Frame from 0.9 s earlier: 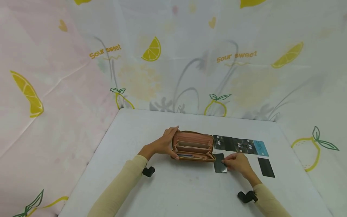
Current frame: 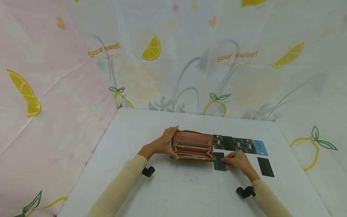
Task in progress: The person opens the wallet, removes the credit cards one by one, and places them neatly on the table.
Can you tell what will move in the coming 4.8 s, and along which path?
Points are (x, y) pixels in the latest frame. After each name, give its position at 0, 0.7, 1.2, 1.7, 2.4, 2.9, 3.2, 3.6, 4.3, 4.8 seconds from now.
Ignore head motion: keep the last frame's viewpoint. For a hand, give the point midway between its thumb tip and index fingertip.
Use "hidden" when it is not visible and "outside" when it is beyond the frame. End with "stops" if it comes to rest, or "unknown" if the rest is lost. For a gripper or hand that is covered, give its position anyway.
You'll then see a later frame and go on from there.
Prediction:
right hand: (221, 161) (223, 162) (214, 166) (211, 152) (182, 156) stops

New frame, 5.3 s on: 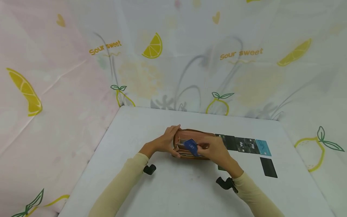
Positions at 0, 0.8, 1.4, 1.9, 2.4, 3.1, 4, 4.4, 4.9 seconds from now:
dark blue VIP card: (192, 147) (235, 155) (237, 162) stops
right hand: (195, 147) (238, 155) (240, 162) (238, 163) (237, 163) (218, 150) (193, 160) (193, 158) (194, 155)

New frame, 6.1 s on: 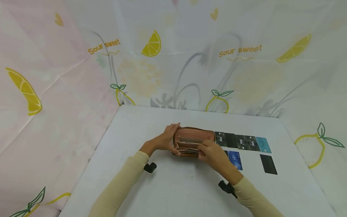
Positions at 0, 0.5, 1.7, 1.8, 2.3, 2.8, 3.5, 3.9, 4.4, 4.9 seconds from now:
white card with black stripe: (194, 149) (216, 143) (246, 162) stops
right hand: (197, 152) (221, 146) (249, 166) (249, 166) (242, 158) (191, 150) (181, 153) (182, 153) (184, 152) (201, 143)

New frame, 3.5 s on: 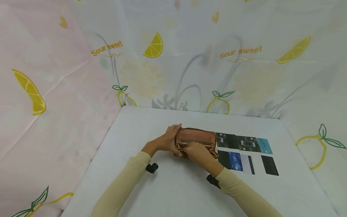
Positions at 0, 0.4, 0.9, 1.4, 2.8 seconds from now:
black VIP card: hidden hidden hidden (198, 142) (260, 164)
right hand: (183, 154) (183, 154) (185, 152) (202, 143) (264, 168)

